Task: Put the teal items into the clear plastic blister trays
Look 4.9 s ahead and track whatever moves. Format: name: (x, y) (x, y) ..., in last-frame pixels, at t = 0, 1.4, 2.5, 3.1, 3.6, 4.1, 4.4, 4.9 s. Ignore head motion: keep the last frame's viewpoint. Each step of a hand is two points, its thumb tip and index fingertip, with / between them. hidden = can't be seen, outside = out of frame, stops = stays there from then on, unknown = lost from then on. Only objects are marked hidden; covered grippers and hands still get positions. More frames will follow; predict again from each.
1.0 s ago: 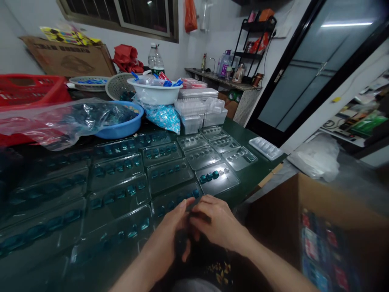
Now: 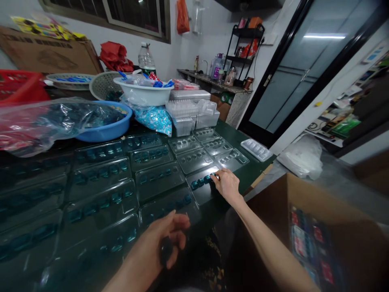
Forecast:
teal plastic piece: hidden (173, 214) (177, 230) (179, 225) (185, 221) (221, 170) (218, 173) (217, 173)
teal plastic piece: hidden hidden hidden hidden hidden hidden (169, 216) (159, 218)
left hand: (177, 213)/(188, 220) (163, 220)/(168, 211) (177, 224)/(176, 233) (174, 224)/(173, 237) (187, 212)/(189, 216) (175, 215)/(179, 207) (168, 213)/(174, 209) (161, 219)/(167, 205)
right hand: (213, 175)/(216, 177) (178, 223)/(175, 210) (179, 238)/(181, 233) (186, 223)/(184, 218) (189, 233)/(184, 226) (223, 169)/(222, 168) (220, 171)/(218, 170) (220, 173)/(218, 168)

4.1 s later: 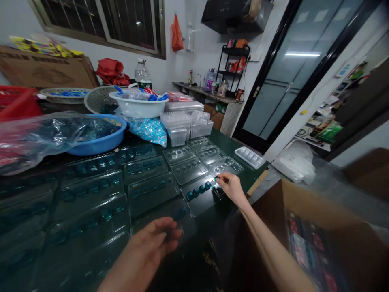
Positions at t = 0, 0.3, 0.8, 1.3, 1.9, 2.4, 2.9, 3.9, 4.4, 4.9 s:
teal plastic piece: hidden (163, 232) (152, 235) (204, 217) (210, 205) (199, 213) (191, 193) (181, 169) (175, 172) (174, 173)
left hand: (169, 230)/(173, 221) (162, 229)/(168, 223) (154, 236)/(160, 220) (205, 222)/(214, 214) (212, 207)/(218, 202) (199, 219)/(202, 202) outside/(173, 273) (97, 226)/(105, 215) unknown
right hand: (218, 179)/(218, 178) (215, 181)/(213, 180) (216, 182)/(213, 177) (218, 182)/(211, 182) (215, 182)/(212, 180) (205, 217)/(200, 220) (184, 275)/(186, 287) (183, 171)/(179, 168) (178, 170)/(177, 170) (180, 173)/(177, 174)

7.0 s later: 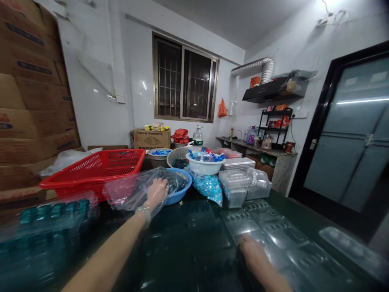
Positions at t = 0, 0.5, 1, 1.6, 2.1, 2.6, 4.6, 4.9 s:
handful of teal pieces: hidden hidden (136, 193) (121, 257) outside outside hidden outside
teal plastic piece: hidden hidden hidden hidden hidden outside (264, 287) (261, 246)
right hand: (247, 247)/(242, 251) (249, 248)/(242, 251) (246, 246)/(243, 251) (211, 280)/(209, 245) outside outside (273, 291)/(264, 277) (262, 242)/(256, 237)

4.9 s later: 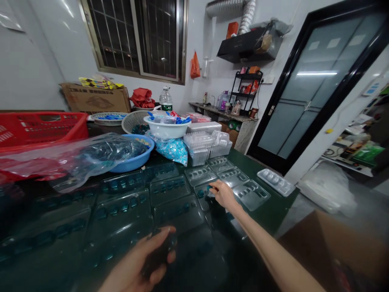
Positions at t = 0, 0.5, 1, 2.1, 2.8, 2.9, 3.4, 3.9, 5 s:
handful of teal pieces: (159, 254) (151, 255) (157, 261) (150, 281) outside outside (191, 274) (172, 266) (168, 270)
teal plastic piece: hidden hidden hidden (212, 232) (200, 268) (200, 266) (207, 250) (216, 187) (213, 195)
left hand: (171, 230)/(175, 230) (157, 228)/(169, 228) (161, 233)/(173, 233) (169, 259)/(168, 249) (192, 265)/(197, 267) (195, 265)/(198, 266) (202, 251)/(205, 256) (183, 243)/(184, 237) (182, 256)/(181, 242)
right hand: (213, 189)/(209, 186) (210, 192)/(206, 193) (191, 232)/(180, 218) (214, 229)/(211, 224) (201, 261)/(202, 267) (206, 261)/(201, 258) (212, 255)/(206, 248) (219, 186)/(216, 185) (190, 255)/(195, 265)

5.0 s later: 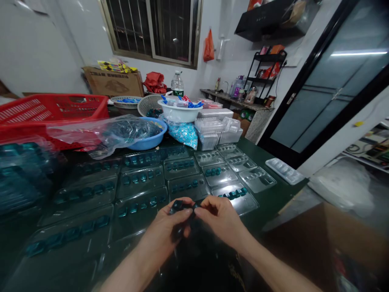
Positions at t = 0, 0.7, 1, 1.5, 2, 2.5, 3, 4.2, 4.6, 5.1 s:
handful of teal pieces: (180, 218) (183, 219) (183, 221) (183, 226) (179, 238) (183, 234) (183, 241) (182, 218) stops
teal plastic piece: (194, 208) (202, 208) (199, 211) (201, 213) (208, 215) (202, 212) (202, 218) (228, 167) stops
left hand: (191, 210)/(190, 202) (196, 213)/(193, 207) (197, 213)/(194, 208) (198, 218)/(195, 212) (186, 221)/(194, 215) (193, 219)/(199, 212) (194, 221)/(197, 222) (190, 196)/(197, 203) stops
right hand: (198, 210)/(201, 218) (207, 206)/(204, 213) (204, 210)/(204, 217) (202, 212)/(202, 215) (216, 212)/(216, 216) (205, 212)/(204, 217) (204, 216)/(204, 222) (230, 164)/(232, 166) (227, 166)/(227, 164) (227, 167)/(227, 165)

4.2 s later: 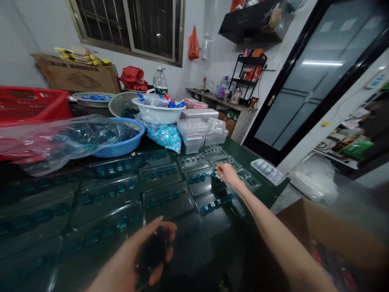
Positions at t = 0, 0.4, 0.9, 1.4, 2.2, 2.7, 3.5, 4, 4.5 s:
handful of teal pieces: (152, 254) (155, 252) (155, 250) (154, 251) (160, 249) (163, 260) (147, 267) (146, 277) (150, 279)
teal plastic piece: hidden hidden hidden hidden hidden (170, 228) (170, 226) (166, 236) (169, 243)
left hand: (164, 221)/(175, 226) (164, 221)/(176, 225) (166, 222)/(174, 226) (167, 223)/(173, 227) (166, 223)/(178, 218) (168, 223)/(183, 233) (157, 236)/(163, 239) (162, 241)/(164, 244) (168, 241)/(167, 250)
right hand: (215, 170)/(217, 171) (212, 172)/(213, 170) (213, 172)/(213, 170) (216, 173)/(215, 173) (189, 206)/(190, 211) (171, 223)/(169, 226) (175, 219)/(175, 221) (172, 234)/(171, 237) (174, 239)/(175, 226)

